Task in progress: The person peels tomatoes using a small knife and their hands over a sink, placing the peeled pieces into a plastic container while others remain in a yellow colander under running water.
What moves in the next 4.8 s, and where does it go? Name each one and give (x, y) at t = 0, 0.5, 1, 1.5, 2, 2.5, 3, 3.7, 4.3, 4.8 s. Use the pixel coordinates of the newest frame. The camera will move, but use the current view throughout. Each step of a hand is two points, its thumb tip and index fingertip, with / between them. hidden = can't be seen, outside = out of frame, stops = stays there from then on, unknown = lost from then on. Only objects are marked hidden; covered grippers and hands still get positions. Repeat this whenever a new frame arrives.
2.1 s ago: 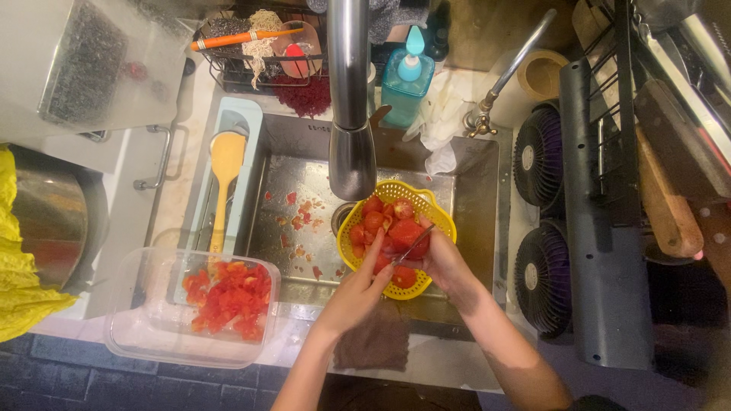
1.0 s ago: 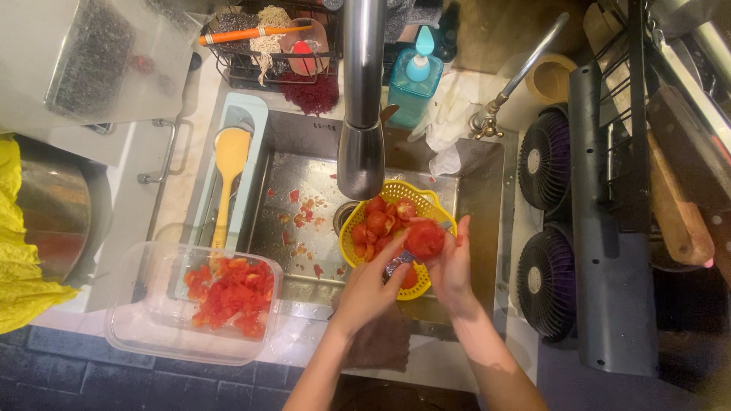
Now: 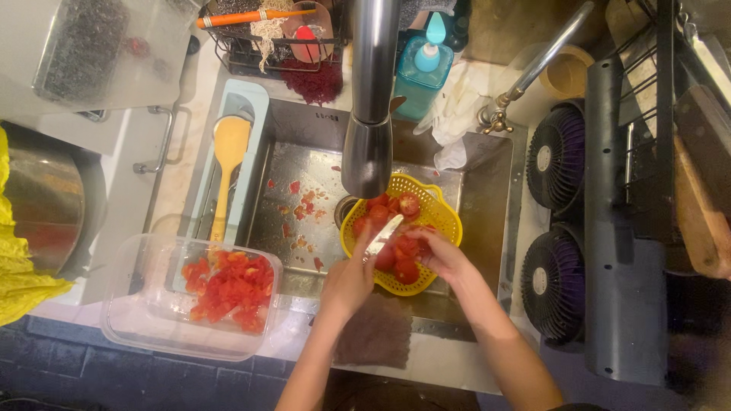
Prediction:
small knife: (380, 239) (358, 232) (367, 236) (373, 236) (367, 234) (403, 244) (423, 248) (420, 236) (418, 252) (406, 251)
red tomato: (408, 243) (423, 239) (428, 237) (428, 237) (428, 237) hidden hidden hidden hidden hidden
red tomato: hidden (385, 236) (387, 232) (390, 230) (384, 229) (420, 227) (432, 236) (419, 241) (428, 244) (435, 234)
left hand: (371, 263)/(364, 226) (353, 256)/(329, 218) (360, 262)/(338, 223) (363, 263)/(344, 227) (358, 261)/(338, 225) (393, 263)/(395, 236) (407, 266)/(399, 231) (407, 260)/(396, 220) (410, 269)/(411, 234) (404, 263)/(402, 220)
right hand: (411, 233)/(402, 229) (419, 218)/(432, 201) (380, 239)/(389, 233) (375, 243)/(388, 228) (376, 242)/(385, 225) (436, 219)/(414, 211) (444, 223)/(421, 217) (440, 226)/(417, 222) (419, 240)/(415, 219) (446, 216)/(419, 210)

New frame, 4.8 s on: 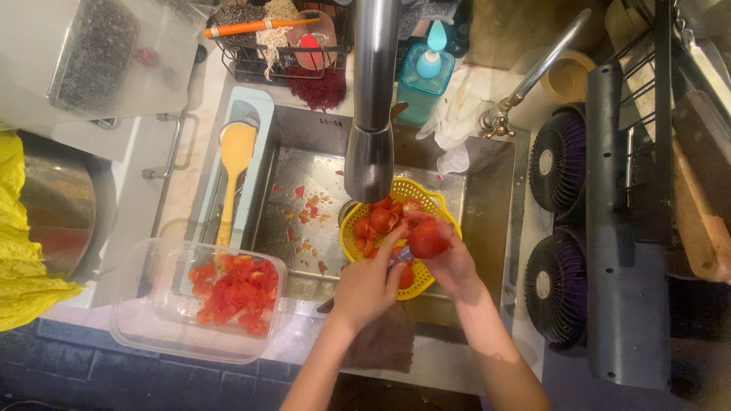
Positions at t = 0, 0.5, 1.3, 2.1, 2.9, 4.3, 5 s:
small knife: (402, 256) (417, 247) (414, 248) (373, 231) (366, 245) (422, 258) (418, 247)
red tomato: (428, 239) (421, 245) (428, 240) (421, 234) (415, 245) hidden hidden
red tomato: (375, 257) (375, 257) (375, 257) (375, 257) (375, 262) (424, 237) (428, 238)
left hand: (401, 268)/(398, 225) (408, 267)/(416, 226) (410, 263)/(389, 210) (361, 266)/(343, 209) (353, 282)/(340, 231) (402, 276)/(385, 232) (400, 273)/(396, 240)
right hand: (442, 220)/(415, 214) (436, 251)/(405, 217) (427, 253)/(420, 229) (413, 238)/(410, 226) (382, 272)/(377, 240) (439, 220)/(414, 214) (440, 223)/(415, 212)

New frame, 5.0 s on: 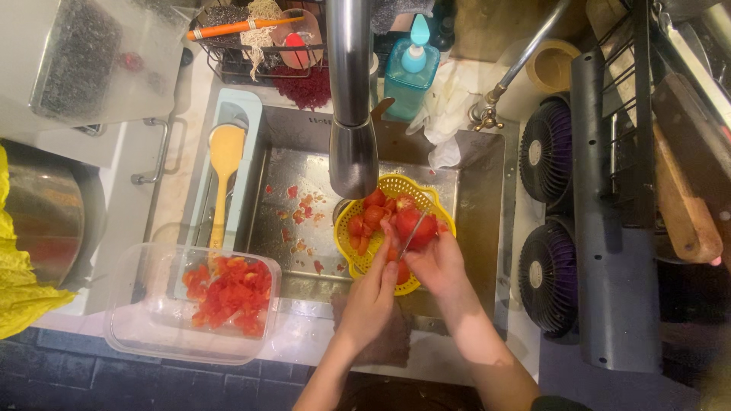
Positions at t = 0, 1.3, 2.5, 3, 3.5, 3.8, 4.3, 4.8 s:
small knife: (409, 240) (414, 240) (395, 245) (376, 220) (353, 234) stops
red tomato: (415, 228) (403, 234) (404, 233) (384, 247) (366, 248) (361, 252) (361, 252) hidden
left hand: (391, 266)/(387, 234) (401, 262)/(377, 216) (392, 262)/(371, 215) (366, 247)/(340, 206) (346, 260)/(314, 220) (346, 263)/(316, 225) stops
right hand: (432, 215)/(406, 205) (428, 217)/(409, 208) (419, 223)/(413, 210) (394, 243)/(387, 237) (373, 244)/(376, 231) (387, 253)/(393, 233) (386, 259)/(398, 237) (378, 261)/(387, 236)

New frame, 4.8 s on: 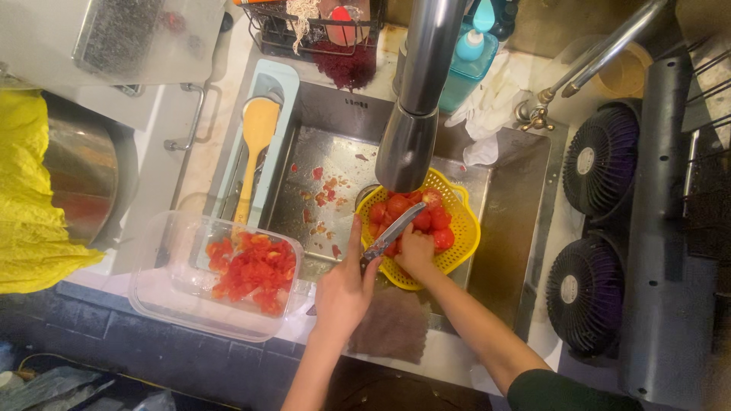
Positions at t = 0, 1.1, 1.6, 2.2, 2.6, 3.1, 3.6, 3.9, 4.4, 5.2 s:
small knife: (391, 233) (440, 244) (458, 265) (459, 251) (445, 259) (450, 254) (448, 248) (448, 240) (441, 239) (449, 247)
red tomato: (409, 243) (450, 221) (443, 237) (441, 243) (439, 243) (440, 242) (443, 239) (454, 228) (449, 231) (444, 232)
left hand: (378, 261)/(352, 219) (424, 270)/(427, 235) (430, 284)/(435, 240) (428, 276)/(427, 232) (431, 267)/(432, 229) (419, 281)/(413, 241) (421, 277)/(418, 238) (434, 279)/(421, 235) (428, 276)/(419, 240) (438, 264)/(423, 226)
right hand: (398, 255)/(409, 231) (475, 207)/(435, 205) (462, 217)/(441, 209) (450, 224)/(414, 234) (450, 226)/(426, 218) (451, 228)/(427, 221) (463, 220)/(435, 214) (482, 214)/(447, 202) (470, 211)/(434, 204) (467, 217)/(445, 205)

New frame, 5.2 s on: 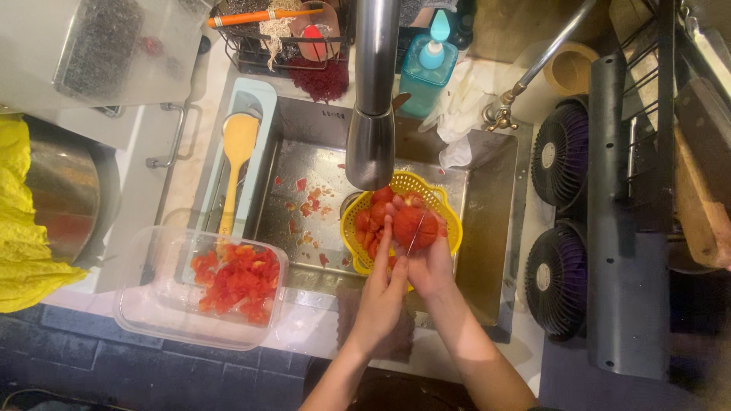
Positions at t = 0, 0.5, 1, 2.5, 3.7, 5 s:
small knife: (413, 239) (424, 234) (413, 246) (401, 244) (368, 229) (368, 239)
red tomato: (415, 227) (428, 221) (418, 225) (439, 226) (402, 237) hidden
left hand: (405, 255)/(389, 220) (407, 268)/(391, 231) (410, 265)/(387, 217) (394, 257)/(381, 202) (351, 260)/(329, 214) (354, 267)/(330, 226)
right hand: (435, 212)/(413, 202) (443, 205)/(417, 195) (433, 209)/(418, 194) (434, 228)/(427, 210) (396, 245)/(403, 236) (388, 274)/(388, 256)

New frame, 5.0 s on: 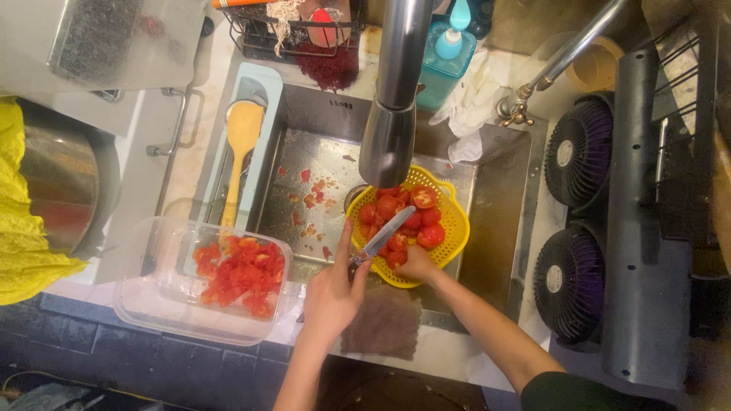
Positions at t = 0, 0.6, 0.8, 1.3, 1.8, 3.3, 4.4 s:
small knife: (383, 236) (385, 237) (396, 237) (439, 251) (414, 211) (434, 235) (437, 218)
red tomato: (397, 258) (401, 258) (416, 239) (461, 233) (439, 235) (446, 223) (438, 234)
left hand: (367, 265)/(344, 221) (369, 266)/(347, 220) (377, 268)/(361, 227) (422, 272)/(423, 236) (406, 249)/(407, 227) (418, 253)/(409, 218) (416, 250)/(419, 221)
right hand: (395, 270)/(395, 251) (391, 260)/(385, 253) (421, 216)/(399, 220) (464, 192)/(414, 186) (444, 215)/(423, 201) (453, 208)/(434, 193) (434, 223)/(426, 203)

